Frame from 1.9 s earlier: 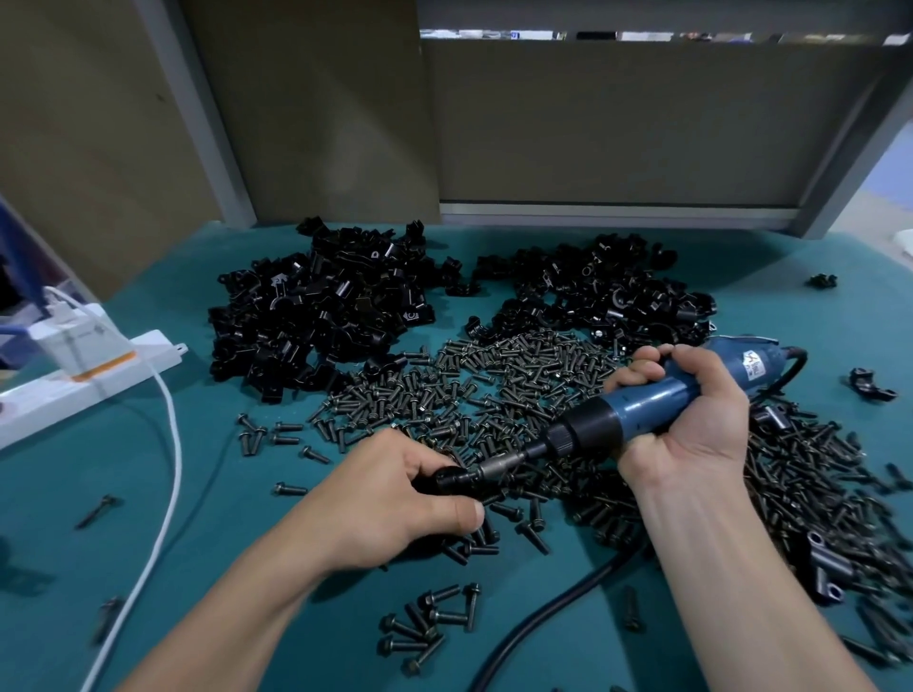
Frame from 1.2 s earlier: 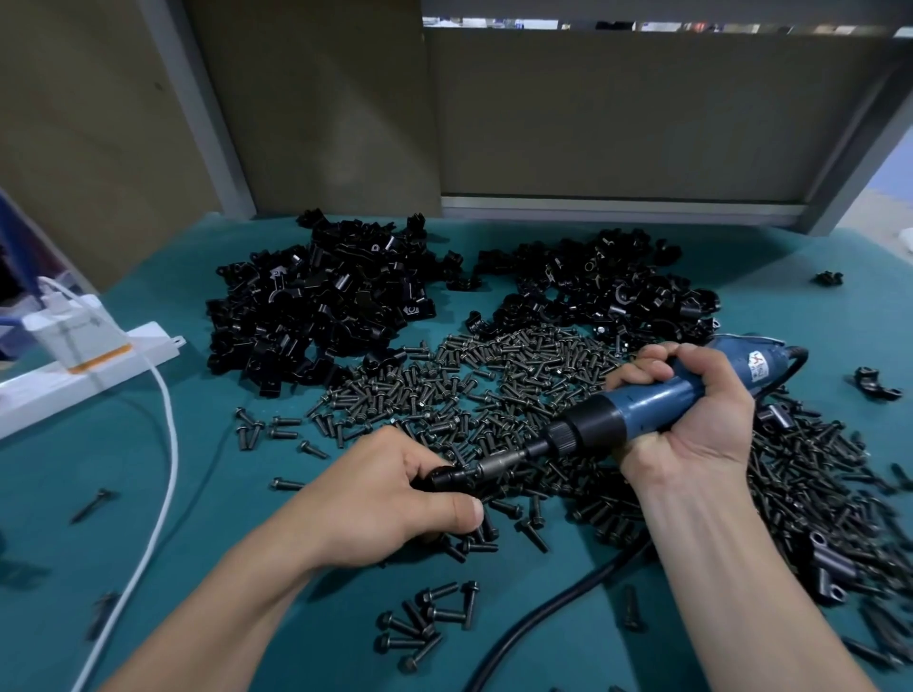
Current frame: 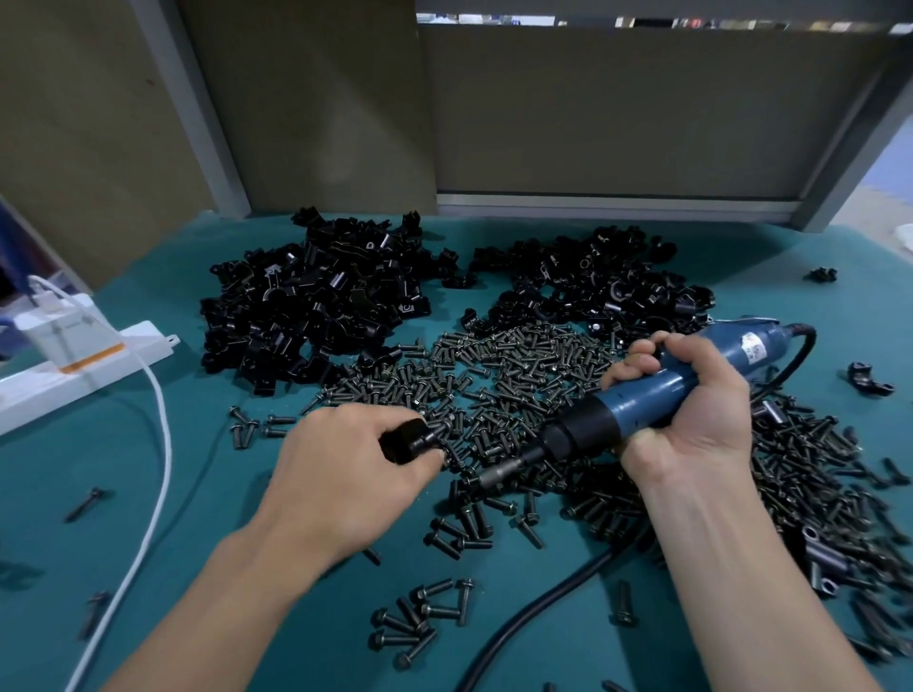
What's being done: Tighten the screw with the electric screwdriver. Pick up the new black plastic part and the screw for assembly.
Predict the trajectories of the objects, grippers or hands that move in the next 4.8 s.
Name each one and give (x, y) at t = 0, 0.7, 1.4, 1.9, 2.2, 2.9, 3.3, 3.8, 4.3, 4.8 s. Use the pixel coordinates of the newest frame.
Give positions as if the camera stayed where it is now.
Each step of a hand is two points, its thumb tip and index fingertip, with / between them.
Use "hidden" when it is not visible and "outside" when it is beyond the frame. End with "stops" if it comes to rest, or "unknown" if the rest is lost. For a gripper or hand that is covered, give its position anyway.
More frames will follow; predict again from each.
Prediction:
blue electric screwdriver: (642, 402) (625, 401) (604, 414) (624, 399) stops
black plastic clamp part: (407, 441) (379, 420) (370, 399) (383, 399) (414, 427) (515, 515) (482, 474) (448, 453) (473, 460) (483, 468)
left hand: (440, 452)/(422, 456) (416, 429)/(425, 392) (415, 386)/(396, 422) (419, 391)/(411, 442) (455, 433)/(396, 465) (546, 533)/(515, 527) (522, 486)/(501, 489) (498, 454)/(483, 392) (518, 466)/(510, 450) (527, 487)/(517, 456)
right hand: (647, 335)/(657, 340) (625, 354)/(625, 349) (618, 357)/(655, 409) (524, 388)/(526, 405) (534, 411)/(521, 421) (689, 566)/(664, 531) (736, 565)/(707, 569) (738, 516)/(659, 439) (673, 476)/(633, 467) (590, 404)/(574, 400)

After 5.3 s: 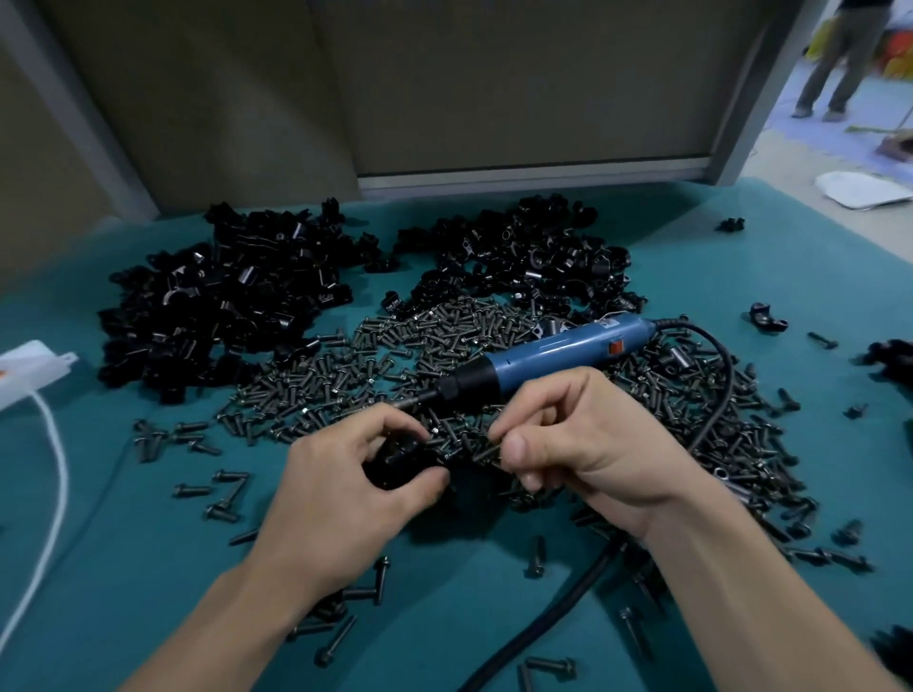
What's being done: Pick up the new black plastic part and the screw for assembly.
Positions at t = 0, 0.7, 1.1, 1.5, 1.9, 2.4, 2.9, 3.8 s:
black plastic clamp part: (399, 461) (382, 455) (390, 450) (392, 450) (401, 466) (392, 464) (401, 468) (400, 466)
dark metal screw: (486, 454) (438, 451) (441, 416) (424, 441) (422, 454) (419, 463) hidden hidden
left hand: (446, 483)/(431, 442) (433, 466)/(431, 442) (435, 468)/(433, 423) (447, 463)/(444, 417) (451, 478)/(456, 435) (448, 473)/(451, 449) (445, 487)/(440, 475) (437, 488)/(437, 468)
right hand: (495, 463)/(492, 440) (439, 467)/(435, 436) (447, 423)/(450, 406) (435, 440)/(436, 428) (425, 450)/(421, 461) (431, 457)/(423, 468) (423, 449)/(433, 479) (422, 439)/(449, 483)

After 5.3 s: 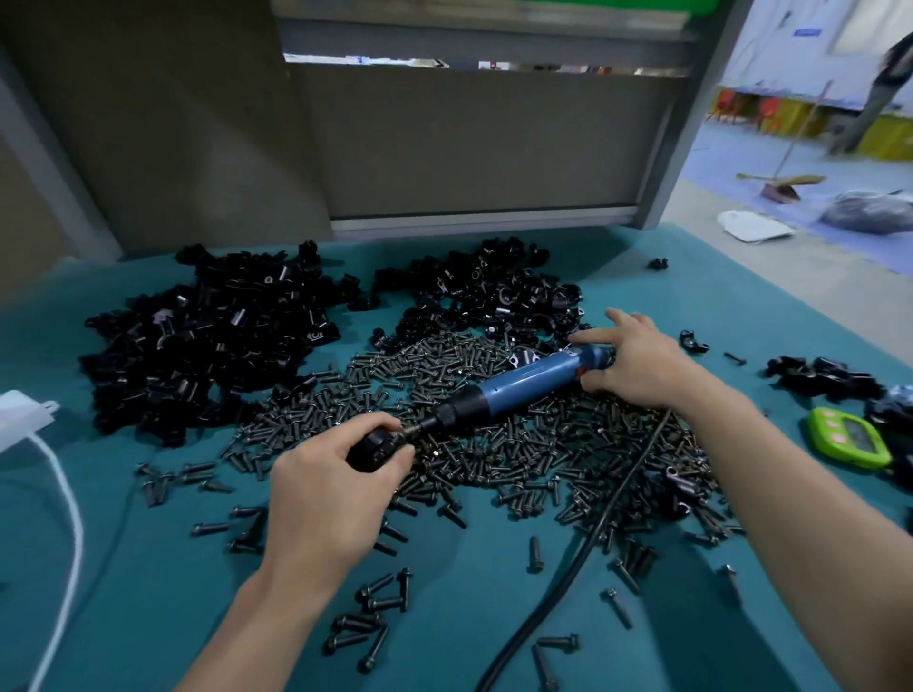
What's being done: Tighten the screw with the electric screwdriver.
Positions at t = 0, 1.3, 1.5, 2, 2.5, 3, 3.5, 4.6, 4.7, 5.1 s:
blue electric screwdriver: (514, 388) (507, 389) (505, 390) (506, 388) (510, 388) (501, 355) (482, 386) (575, 390) (579, 387) (581, 385)
black plastic clamp part: (374, 449) (379, 453) (380, 453) (381, 454) (354, 438) (376, 453) (389, 468) (371, 454) (385, 461) (414, 481)
left hand: (414, 449)/(411, 417) (421, 463)/(419, 426) (422, 464)/(420, 424) (419, 463)/(417, 426) (395, 429)/(387, 408) (425, 460)/(390, 429) (442, 483)/(427, 435) (418, 418)/(407, 445) (436, 432)/(415, 459) (455, 487)/(447, 482)
right hand: (578, 381)/(567, 341) (575, 380)/(564, 346) (580, 378)/(564, 347) (575, 377)/(561, 349) (551, 396)/(508, 339) (475, 407)/(445, 390) (503, 414)/(441, 373) (552, 353)/(569, 352) (553, 354)/(569, 351) (557, 351)/(569, 342)

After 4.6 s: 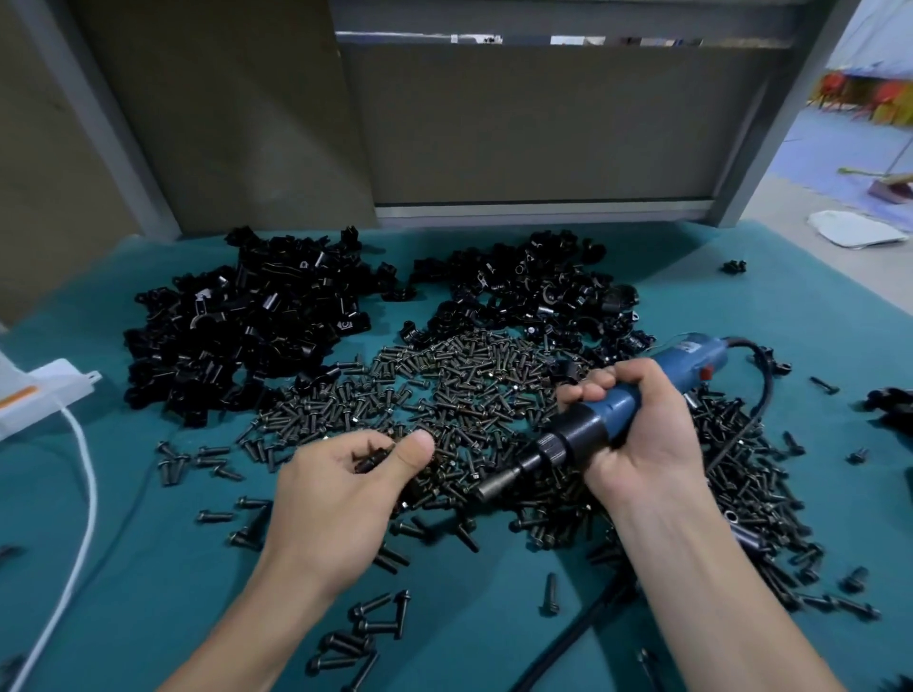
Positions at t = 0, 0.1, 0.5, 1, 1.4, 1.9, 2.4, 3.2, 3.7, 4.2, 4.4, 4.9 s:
blue electric screwdriver: (616, 410) (622, 407) (625, 405) (609, 412) (609, 410) (604, 401) (593, 375) (587, 377) (583, 378) (602, 401) stops
black plastic clamp part: (374, 462) (389, 471) (423, 494) (422, 498) (416, 498) (411, 497) (393, 485) (397, 489) (394, 485) (406, 490) stops
left hand: (425, 429)/(418, 454) (446, 446)/(426, 470) (468, 507)/(459, 500) (459, 517)/(448, 517) (449, 518)/(442, 520) (475, 488)/(465, 483) (455, 472)/(462, 462) (459, 477)/(463, 475) (456, 473)/(458, 472) (443, 501)/(443, 492) (433, 506)/(440, 502) (432, 507)/(434, 505)
right hand: (593, 364)/(614, 364) (594, 365)/(614, 363) (599, 362)/(614, 353) (589, 367)/(610, 372) (588, 369)/(608, 371) (577, 362)/(587, 343) (700, 327)/(565, 328) (670, 329)/(592, 327) (609, 330)/(577, 325) (587, 362)/(612, 349) (593, 370)/(611, 350) (591, 373)/(614, 351)

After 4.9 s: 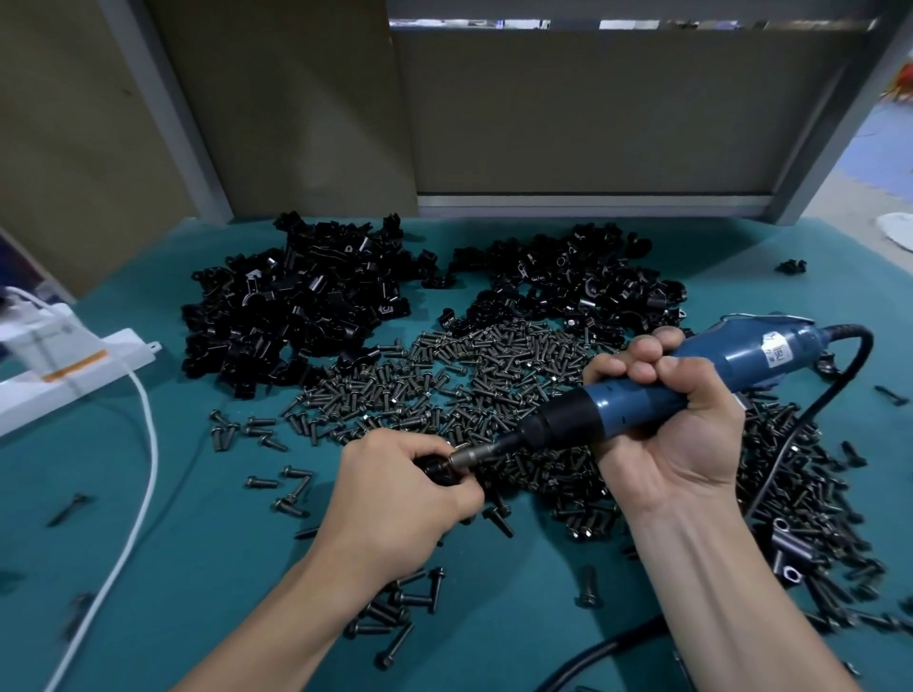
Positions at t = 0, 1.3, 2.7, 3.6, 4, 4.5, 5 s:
blue electric screwdriver: (648, 395) (685, 391) (640, 401) (607, 424) (594, 421) (602, 419) (678, 418)
black plastic clamp part: (438, 469) (446, 455) (418, 421) (420, 442) (426, 448) (437, 455) (456, 480)
left hand: (468, 489)/(471, 487) (459, 410)/(471, 486) (456, 428)/(436, 422) (455, 432)/(424, 456) (463, 437)/(429, 475) (472, 446)/(435, 478) (497, 498)/(462, 489)
right hand: (640, 364)/(666, 343) (686, 369)/(717, 336) (687, 327)/(628, 341) (678, 340)/(588, 364) (656, 338)/(578, 353) (669, 336)/(577, 351) (676, 361)/(684, 358)

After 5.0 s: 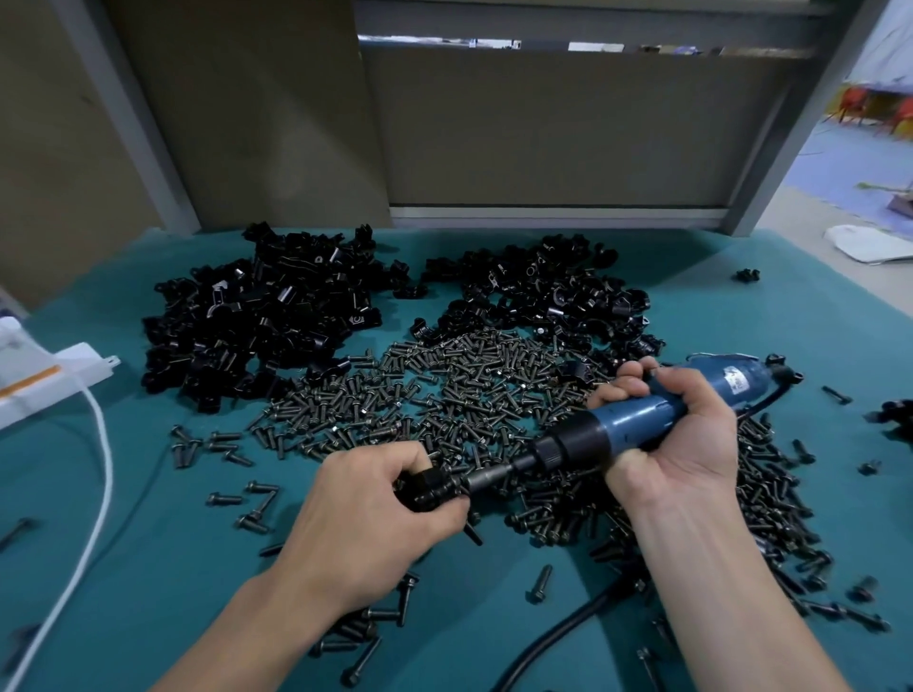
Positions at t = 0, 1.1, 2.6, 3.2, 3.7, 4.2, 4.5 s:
blue electric screwdriver: (639, 421) (623, 421) (624, 423) (626, 421) (623, 423) (596, 413) (563, 410)
black plastic clamp part: (425, 489) (422, 498) (419, 488) (404, 472) (388, 464) (370, 451) (381, 447)
left hand: (466, 505)/(431, 498) (456, 527)/(417, 521) (448, 508)/(429, 484) (441, 483)/(406, 475) (412, 425)/(380, 494) (418, 424)/(382, 466) (437, 441)/(384, 455)
right hand: (636, 366)/(643, 363) (619, 372)/(634, 373) (621, 373)/(639, 373) (619, 368)/(629, 369) (617, 369)/(628, 373) (602, 383)/(606, 366) (552, 377)/(567, 395)

